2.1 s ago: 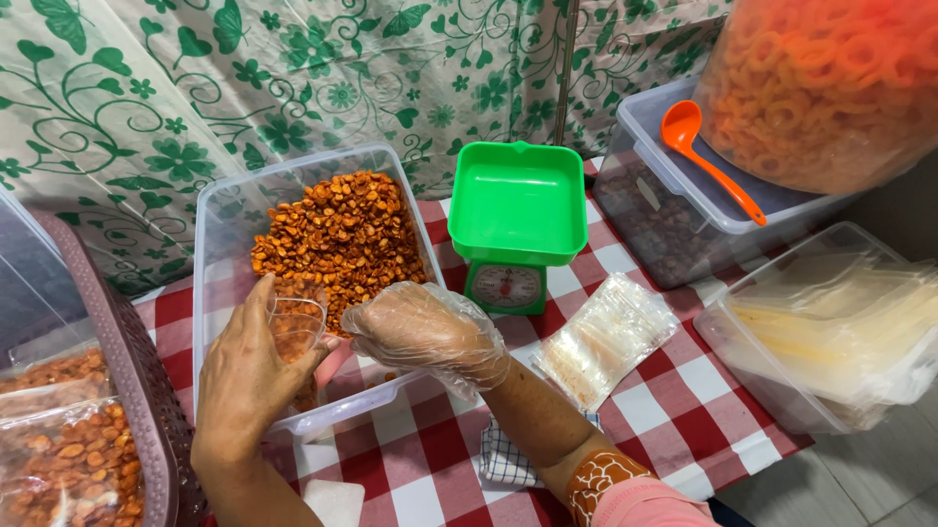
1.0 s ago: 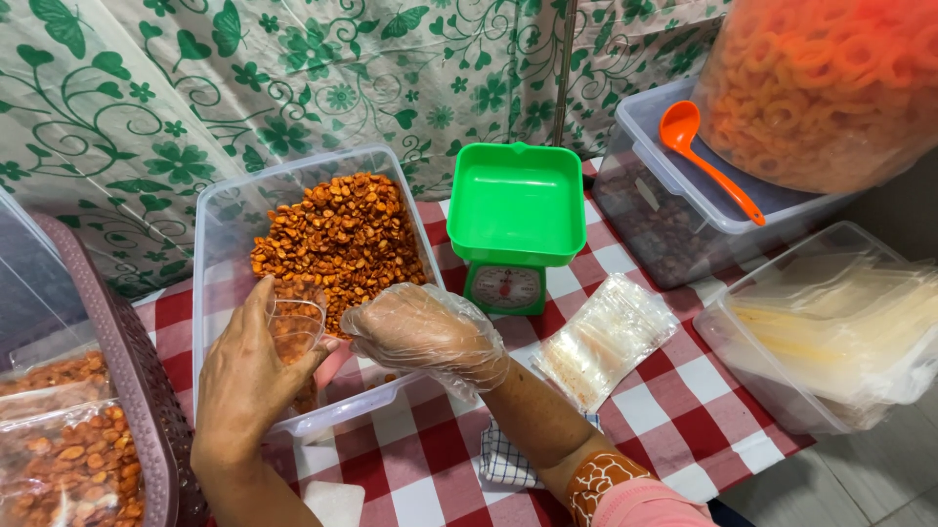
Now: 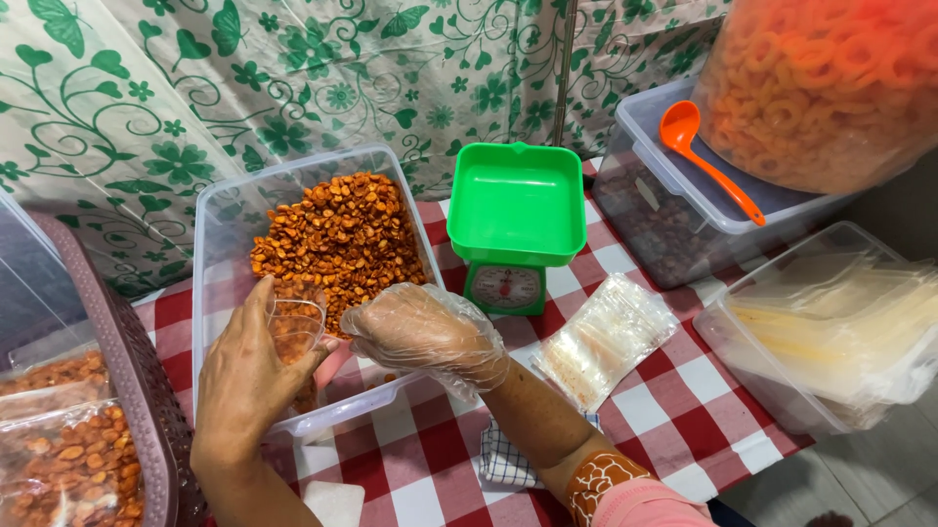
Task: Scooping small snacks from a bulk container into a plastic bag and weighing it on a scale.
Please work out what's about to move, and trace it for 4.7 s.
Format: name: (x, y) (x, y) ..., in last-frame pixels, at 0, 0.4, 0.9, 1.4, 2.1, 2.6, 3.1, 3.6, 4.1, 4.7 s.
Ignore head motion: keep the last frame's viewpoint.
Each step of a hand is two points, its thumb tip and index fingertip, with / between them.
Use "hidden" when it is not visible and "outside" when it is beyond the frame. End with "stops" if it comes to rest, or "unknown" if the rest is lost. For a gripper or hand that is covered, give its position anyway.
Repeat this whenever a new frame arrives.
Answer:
small clear plastic bag with snacks: (296, 334) (296, 334) (296, 333) (298, 333) (298, 334) (296, 333) (294, 330) (295, 330) (295, 331) (258, 330)
left hand: (329, 349)/(267, 278) (329, 350)/(266, 277) (328, 348)/(267, 278) (330, 346)/(267, 275) (338, 349)/(271, 273) (337, 349)/(271, 272) (334, 347)/(266, 268) (336, 347)/(269, 270) (335, 348)/(269, 271) (310, 329)/(208, 265)

